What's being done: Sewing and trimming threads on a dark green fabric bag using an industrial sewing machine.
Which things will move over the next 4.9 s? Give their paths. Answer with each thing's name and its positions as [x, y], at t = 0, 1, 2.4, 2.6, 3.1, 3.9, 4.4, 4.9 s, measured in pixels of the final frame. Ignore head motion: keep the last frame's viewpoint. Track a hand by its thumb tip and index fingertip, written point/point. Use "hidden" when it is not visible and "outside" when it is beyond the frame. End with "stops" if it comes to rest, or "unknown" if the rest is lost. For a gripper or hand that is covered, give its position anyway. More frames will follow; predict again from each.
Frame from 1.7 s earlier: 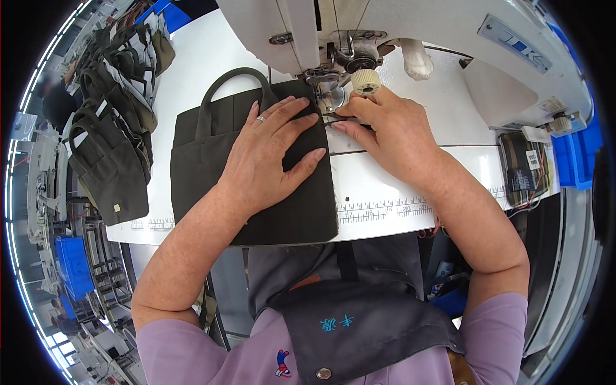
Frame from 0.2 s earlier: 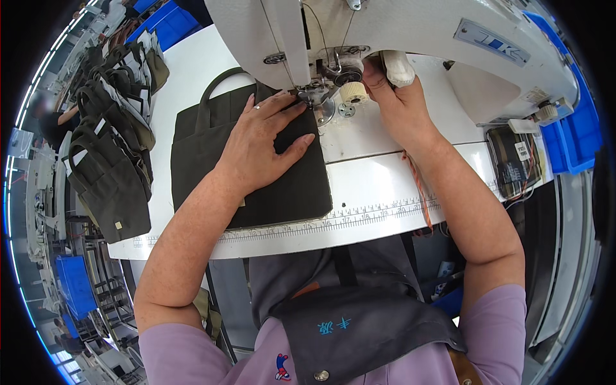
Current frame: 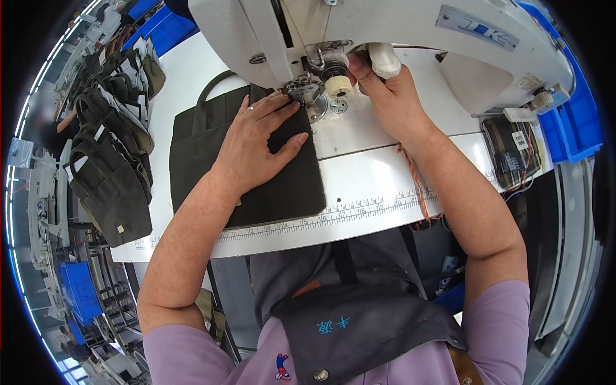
dark green fabric bag: [246, 159] [248, 155] [249, 159] [247, 159] [248, 155] [244, 154] [240, 152] [238, 130]
metal thread snips: hidden [354, 105] [313, 123] [312, 125] [320, 117] [348, 124] [338, 154] [336, 128]
left hand: [298, 138]/[295, 104] [297, 132]/[291, 101] [287, 139]/[283, 141] [287, 140]/[284, 141] [299, 147]/[297, 133] [301, 168]/[309, 137] [305, 169]/[309, 140] [298, 140]/[308, 113]
right hand: [348, 64]/[334, 67] [328, 108]/[340, 105] [328, 122]/[324, 123] [327, 124]/[325, 125] [337, 131]/[336, 128] [342, 132]/[337, 112] [343, 153]/[323, 133] [342, 133]/[326, 113]

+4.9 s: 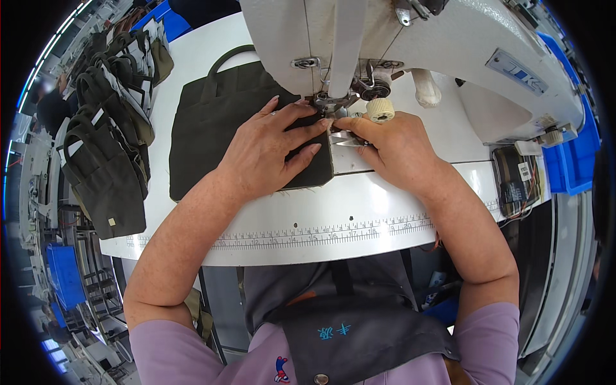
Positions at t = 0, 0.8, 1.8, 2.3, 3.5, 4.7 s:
dark green fabric bag: [248, 131] [253, 137] [254, 139] [254, 139] [248, 132] [234, 103]
metal thread snips: [350, 141] [359, 191] [358, 204] [361, 204] [365, 191] [355, 152]
left hand: [310, 149]/[324, 122] [300, 174]/[306, 168] [300, 182]/[316, 170] [307, 188]/[317, 179] [289, 189]/[320, 178] [275, 127]/[315, 115]
right hand: [356, 147]/[342, 125] [355, 188]/[338, 172] [353, 198]/[334, 182] [350, 206]/[338, 190] [346, 184]/[343, 173] [353, 158]/[335, 124]

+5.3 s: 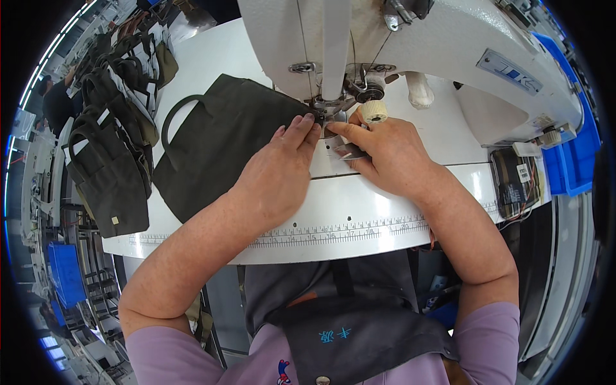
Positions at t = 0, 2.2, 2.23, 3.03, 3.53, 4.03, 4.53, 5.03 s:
dark green fabric bag: [231, 144] [270, 209] [270, 207] [267, 207] [268, 203] [262, 201] [263, 196] [261, 167]
metal thread snips: [353, 152] [356, 264] [357, 264] [361, 291] [348, 306] [344, 304] [347, 305] [345, 255]
left hand: [296, 155]/[315, 126] [301, 270]/[302, 267] [307, 271]/[309, 266] [313, 280]/[316, 270] [258, 253]/[273, 229] [265, 275]/[295, 249] [317, 233]/[331, 202] [320, 198]/[328, 172]
right hand: [353, 158]/[338, 130] [320, 273]/[330, 280] [321, 272]/[332, 279] [346, 271]/[346, 262] [339, 270]/[337, 268] [343, 273]/[340, 271] [345, 276]/[345, 274] [347, 243]/[343, 237]

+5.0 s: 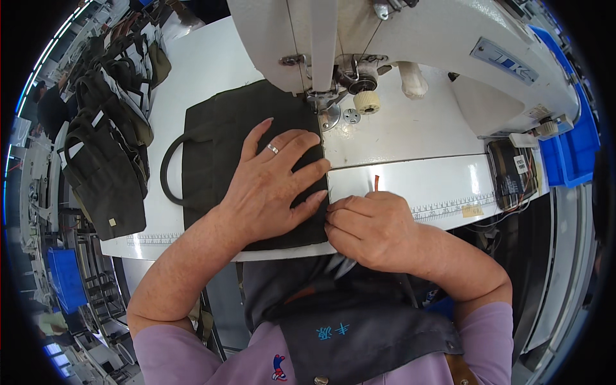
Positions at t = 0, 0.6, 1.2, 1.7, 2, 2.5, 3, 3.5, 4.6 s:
dark green fabric bag: [254, 164] [249, 126] [248, 122] [243, 101] [239, 93] [223, 119] [220, 127] [240, 180] [253, 172]
metal thread snips: [342, 249] [335, 184] [345, 186] [342, 155] [343, 149] [345, 150] [342, 149] [344, 147] [342, 134]
left hand: [315, 193]/[322, 166] [310, 144]/[316, 129] [277, 176]/[311, 162] [274, 142]/[309, 131] [268, 124]/[307, 110] [283, 138]/[308, 112] [288, 137]/[303, 107] [301, 161]/[303, 119] [319, 186]/[300, 177]
right hand: [344, 237]/[339, 232] [335, 170]/[335, 165] [338, 173]/[334, 165] [345, 158]/[327, 131] [340, 152]/[326, 122] [345, 151]/[328, 121] [342, 150]/[325, 121] [341, 148]/[325, 122] [349, 141]/[341, 126]

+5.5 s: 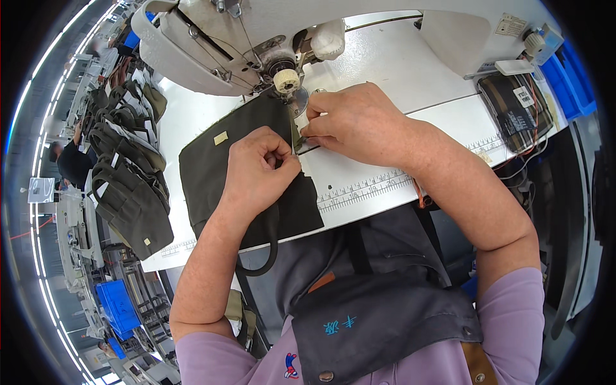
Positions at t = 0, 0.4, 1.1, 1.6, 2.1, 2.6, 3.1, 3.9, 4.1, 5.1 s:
dark green fabric bag: [250, 171] [250, 173] [250, 173] [252, 166] [249, 153] [247, 155] [246, 145] stops
metal thread snips: [306, 141] [308, 142] hidden hidden hidden [319, 120] [321, 130] [326, 149] [326, 149] [327, 142]
left hand: [289, 160]/[282, 163] [284, 157]/[280, 160] [296, 182]/[295, 148] [300, 172]/[297, 134] [292, 145]/[289, 114] [293, 152]/[290, 124] [291, 136]/[282, 112] [278, 143]/[287, 125] [280, 143]/[288, 126] [294, 159]/[288, 123]
right hand: [319, 138]/[321, 137] [326, 139]/[330, 137] [328, 144]/[332, 141] [328, 131]/[328, 128] [317, 113]/[320, 110] [320, 124]/[310, 108] [320, 128]/[305, 109] [318, 149]/[311, 142] [319, 148]/[312, 141] [323, 141]/[313, 126]

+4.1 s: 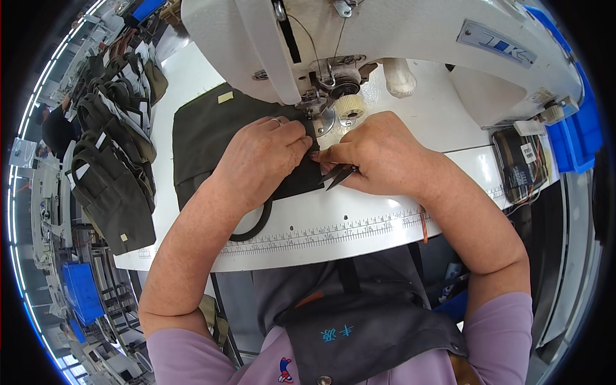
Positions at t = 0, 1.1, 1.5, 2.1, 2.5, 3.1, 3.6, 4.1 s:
dark green fabric bag: [244, 144] [245, 146] [244, 135] [242, 117] [240, 116] [245, 177] [250, 217] [211, 239]
metal thread snips: [341, 173] [343, 166] [341, 161] [349, 142] [351, 137] [359, 124] [355, 120] [374, 106]
left hand: [292, 158]/[305, 142] [306, 178]/[306, 139] [302, 163]/[305, 129] [296, 136]/[296, 114] [296, 130]/[294, 110] [307, 250]/[305, 201] [176, 293]/[180, 285] [154, 300]/[173, 291]
right hand: [334, 172]/[327, 162] [339, 164]/[331, 147] [337, 159]/[327, 133] [347, 146]/[339, 130] [349, 139]/[332, 123] [352, 128]/[335, 113] [351, 129]/[334, 113] [358, 111]/[350, 99]

